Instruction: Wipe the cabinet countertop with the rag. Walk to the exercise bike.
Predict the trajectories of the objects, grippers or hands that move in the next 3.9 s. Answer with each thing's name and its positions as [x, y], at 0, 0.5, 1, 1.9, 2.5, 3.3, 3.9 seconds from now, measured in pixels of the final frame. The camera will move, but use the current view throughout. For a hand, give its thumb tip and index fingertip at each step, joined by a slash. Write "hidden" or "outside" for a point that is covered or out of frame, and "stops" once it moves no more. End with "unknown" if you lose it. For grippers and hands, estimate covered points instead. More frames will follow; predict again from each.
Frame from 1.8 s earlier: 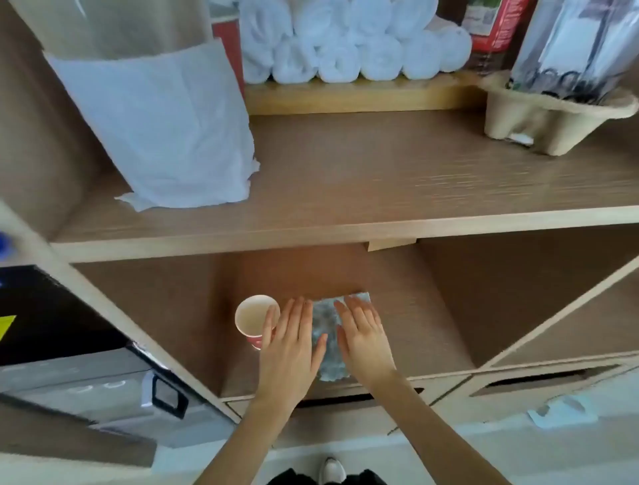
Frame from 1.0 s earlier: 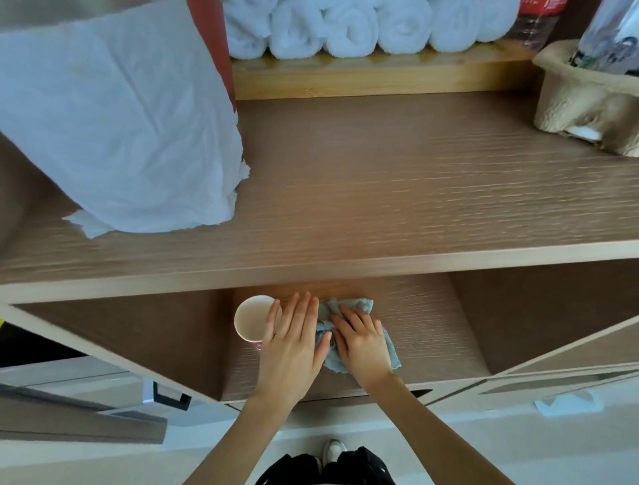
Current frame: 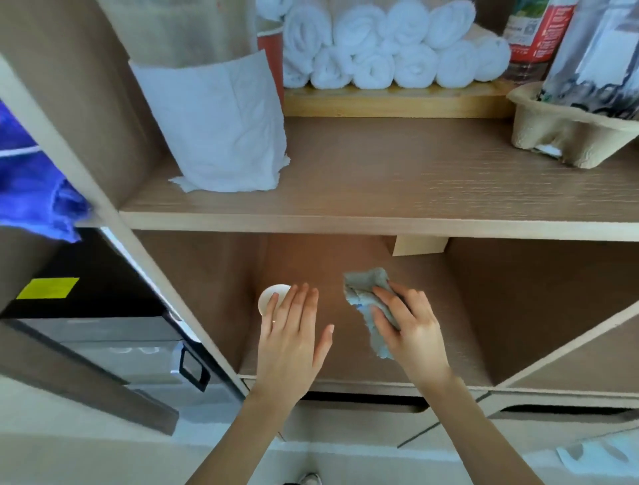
light blue rag: [370, 303] [226, 438] hidden hidden hidden hidden hidden
left hand: [326, 321]/[307, 293] outside unknown
right hand: [376, 305]/[378, 290] [235, 431]/[226, 407] unknown

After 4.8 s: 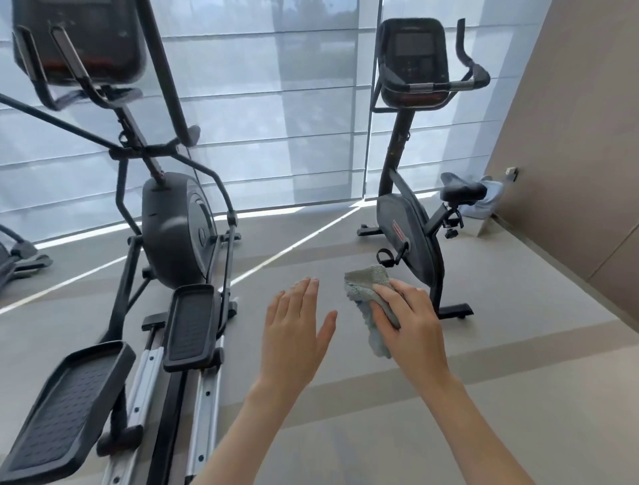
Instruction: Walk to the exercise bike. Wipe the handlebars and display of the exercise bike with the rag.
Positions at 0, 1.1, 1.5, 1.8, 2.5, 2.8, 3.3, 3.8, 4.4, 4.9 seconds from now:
light blue rag: [370, 300] [342, 130] [335, 109] [337, 102] [354, 84] [360, 77] [367, 57] [383, 23] [386, 28] [389, 30]
left hand: [330, 309]/[313, 284] [329, 130]/[322, 126] [324, 109]/[319, 106] [327, 102]/[322, 100] [347, 84]/[346, 82] [354, 74]/[357, 72] [364, 60]/[372, 56] [377, 52]/[384, 46] stops
right hand: [375, 301]/[379, 286] [343, 130]/[346, 126] [336, 109]/[339, 106] [338, 100]/[339, 100] [354, 84]/[357, 83] [360, 76]/[364, 75] [366, 56]/[370, 53] [382, 20]/[386, 16] [385, 25]/[389, 19] [388, 26]/[393, 19]

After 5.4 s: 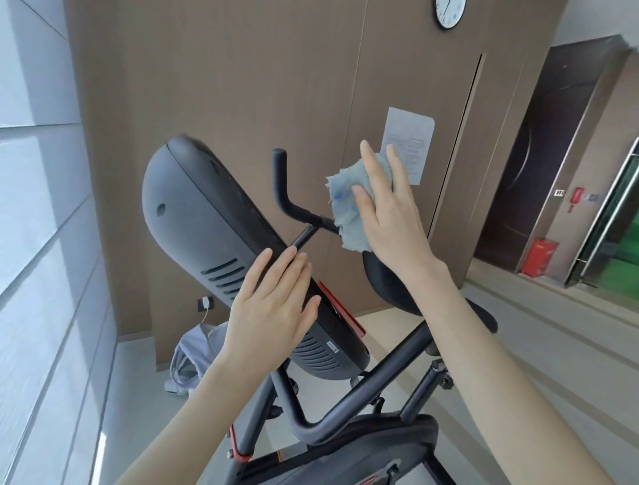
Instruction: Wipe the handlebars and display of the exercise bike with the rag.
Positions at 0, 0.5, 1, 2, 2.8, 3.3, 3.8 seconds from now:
light blue rag: [354, 202] [362, 197] [364, 210] [374, 213] [367, 235] [363, 220] [372, 242]
right hand: [357, 185]/[365, 142] [360, 199]/[382, 153] [362, 212]/[379, 169] [346, 218]/[357, 208] [356, 238]/[357, 224] [363, 223]/[375, 182] [367, 247]/[385, 213]

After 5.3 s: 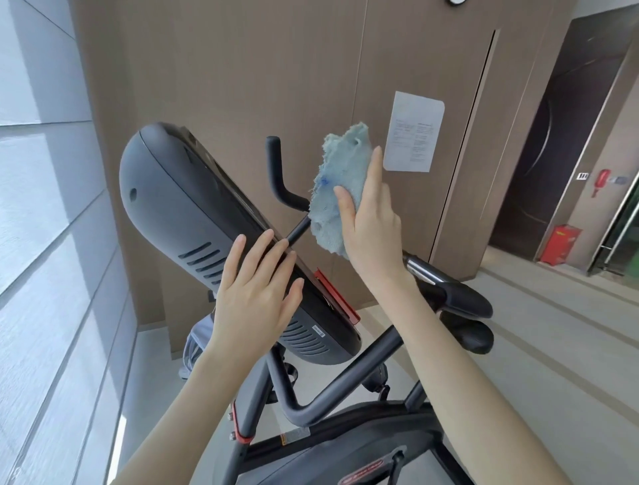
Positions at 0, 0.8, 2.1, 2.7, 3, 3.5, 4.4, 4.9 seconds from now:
light blue rag: [340, 187] [358, 247] [364, 280] [339, 174] [349, 220] [349, 183] [384, 258] [370, 272]
left hand: [294, 270]/[283, 250] [293, 270]/[282, 251] [294, 269]/[286, 250] [293, 272]/[286, 251] [294, 271]/[286, 251] [292, 269]/[286, 248] [296, 297]/[294, 273] [300, 298]/[295, 274]
right hand: [339, 185]/[376, 148] [342, 249]/[381, 217] [373, 259]/[384, 243] [359, 150]/[367, 134] [356, 209]/[363, 191] [333, 177]/[340, 139] [365, 279]/[367, 271] [360, 301]/[366, 282]

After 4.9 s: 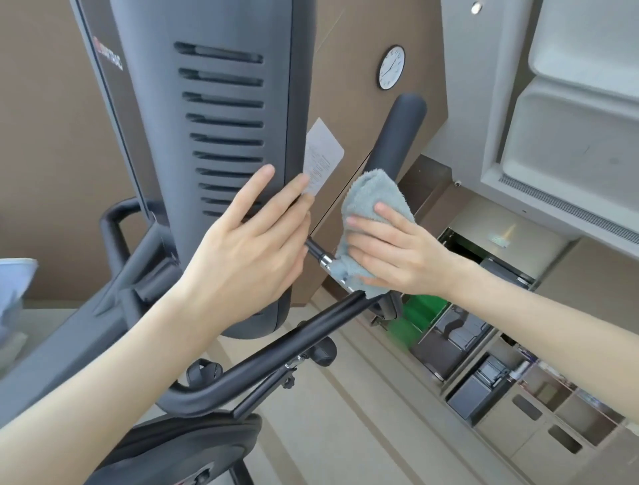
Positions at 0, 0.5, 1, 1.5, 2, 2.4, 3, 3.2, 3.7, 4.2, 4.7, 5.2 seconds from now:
light blue rag: [371, 230] [390, 121] [407, 214] [400, 123] [363, 229] [411, 125] [379, 255] [420, 204] [378, 201] [374, 253] [384, 267] [363, 273]
left hand: [299, 225]/[293, 196] [307, 190]/[299, 161] [302, 201]/[295, 173] [302, 204]/[292, 174] [301, 209]/[294, 178] [294, 209]/[290, 180] [386, 213]/[390, 173] [384, 215]/[389, 175] [393, 207]/[395, 170] [385, 237]/[382, 203] [378, 242]/[374, 211] [381, 242]/[374, 211]
right hand: [348, 258]/[356, 241] [370, 128]/[383, 131] [386, 218]/[394, 213] [399, 116]/[422, 89] [358, 255]/[376, 214] [414, 125]/[431, 103] [385, 274]/[387, 240] [434, 192]/[427, 167] [380, 223]/[378, 182] [375, 264]/[372, 226] [403, 271]/[380, 244] [372, 270]/[357, 243]

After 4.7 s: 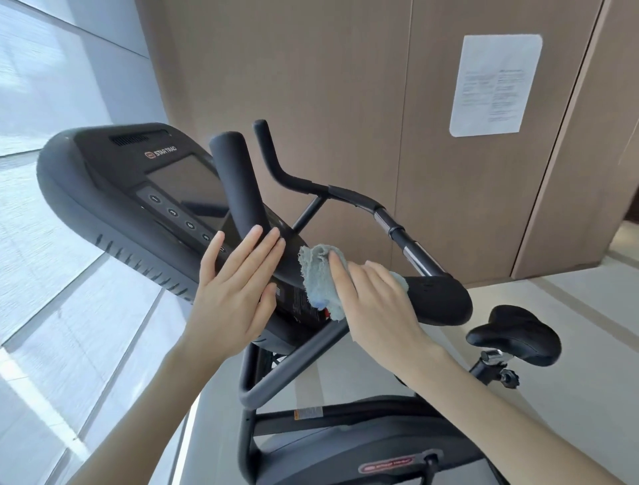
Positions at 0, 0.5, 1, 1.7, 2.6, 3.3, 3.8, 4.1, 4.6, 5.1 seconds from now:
light blue rag: [332, 281] [339, 287] [339, 286] [340, 286] [331, 294] [396, 302] [421, 305] [440, 309] [399, 299] [488, 264]
left hand: [269, 273]/[275, 238] [269, 273]/[277, 238] [270, 272]/[276, 238] [271, 271]/[278, 238] [272, 281]/[279, 243] [351, 304]/[342, 275] [361, 301]/[346, 276] [359, 299]/[343, 277] [357, 301]/[344, 277] [383, 306]/[364, 278]
right hand: [354, 280]/[340, 251] [337, 283]/[335, 254] [341, 286]/[336, 254] [339, 282]/[337, 257] [344, 292]/[347, 269] [403, 308]/[381, 277] [416, 297]/[388, 269] [444, 313]/[417, 287] [392, 291]/[368, 272] [481, 240]/[462, 234]

